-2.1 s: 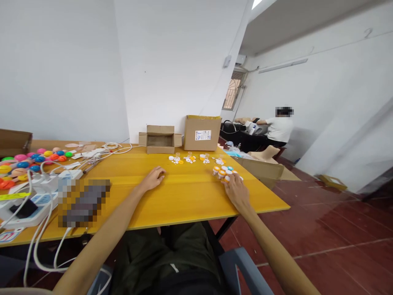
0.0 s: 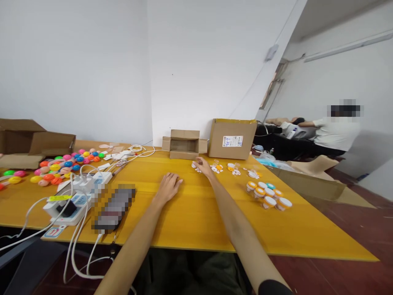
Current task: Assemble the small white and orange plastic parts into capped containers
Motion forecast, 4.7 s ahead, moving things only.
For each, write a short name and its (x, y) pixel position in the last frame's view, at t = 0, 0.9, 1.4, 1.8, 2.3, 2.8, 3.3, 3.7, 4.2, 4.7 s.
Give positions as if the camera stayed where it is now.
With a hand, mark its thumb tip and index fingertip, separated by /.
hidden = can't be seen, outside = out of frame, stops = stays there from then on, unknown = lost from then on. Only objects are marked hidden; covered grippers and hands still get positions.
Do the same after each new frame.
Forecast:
white plastic cap: (193, 166) (180, 174) (182, 178) (183, 182) stops
orange plastic ring: hidden (187, 176) (188, 179) (189, 181) (191, 184) (191, 184) (195, 183) (198, 182) (202, 181) (202, 181)
small white plastic pieces: (198, 170) (189, 178) (186, 187) (187, 189) (194, 192) stops
left hand: (181, 181)/(181, 181) (176, 178)/(177, 175) (180, 182)/(181, 174) (182, 185)/(184, 174) (185, 187)/(187, 181) (184, 186)/(187, 183) (185, 188)/(189, 184) (185, 188)/(187, 185) (184, 187)/(188, 187) (181, 187)/(186, 180)
right hand: (191, 163)/(192, 160) (179, 173)/(177, 171) (177, 180)/(174, 174) (180, 178)/(178, 174) (187, 173)/(190, 173) (193, 180)/(193, 180) (190, 186)/(189, 187) (190, 185)/(188, 187) (200, 178)/(198, 180) (199, 180)/(196, 182)

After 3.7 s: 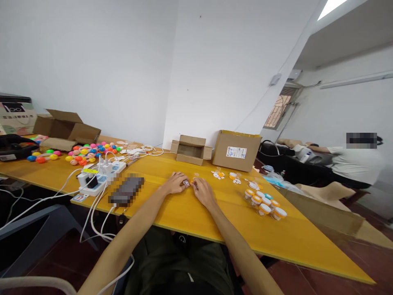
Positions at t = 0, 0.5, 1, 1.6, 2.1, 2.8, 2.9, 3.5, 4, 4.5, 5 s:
left hand: (187, 186)/(189, 185) (186, 186)/(190, 186) (183, 185)/(188, 180) (182, 185)/(187, 184) (182, 185)/(189, 184) (183, 184)/(187, 181) (182, 183)/(187, 180) (183, 185)/(188, 182) (184, 182)/(197, 179) (184, 184)/(199, 182) (189, 184)/(192, 188)
right hand: (192, 185)/(190, 186) (202, 181)/(199, 182) (201, 182)/(198, 183) (197, 184)/(192, 183) (197, 182)/(192, 181) (200, 181)/(195, 179) (202, 183)/(198, 182) (201, 181)/(198, 182) (199, 179)/(197, 181) stops

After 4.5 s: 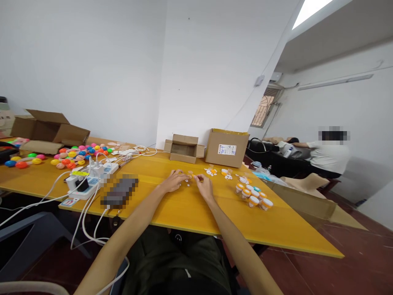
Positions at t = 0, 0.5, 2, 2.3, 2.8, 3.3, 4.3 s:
orange plastic ring: (194, 178) (196, 178) (185, 185) stops
left hand: (178, 183)/(192, 180) (183, 183)/(186, 186) (181, 180)/(184, 181) stops
right hand: (194, 175)/(193, 180) (193, 175)/(193, 179) (185, 187)/(185, 186) (185, 187)/(185, 187) (185, 188)/(185, 189) (185, 187)/(184, 189) (187, 185)/(184, 188)

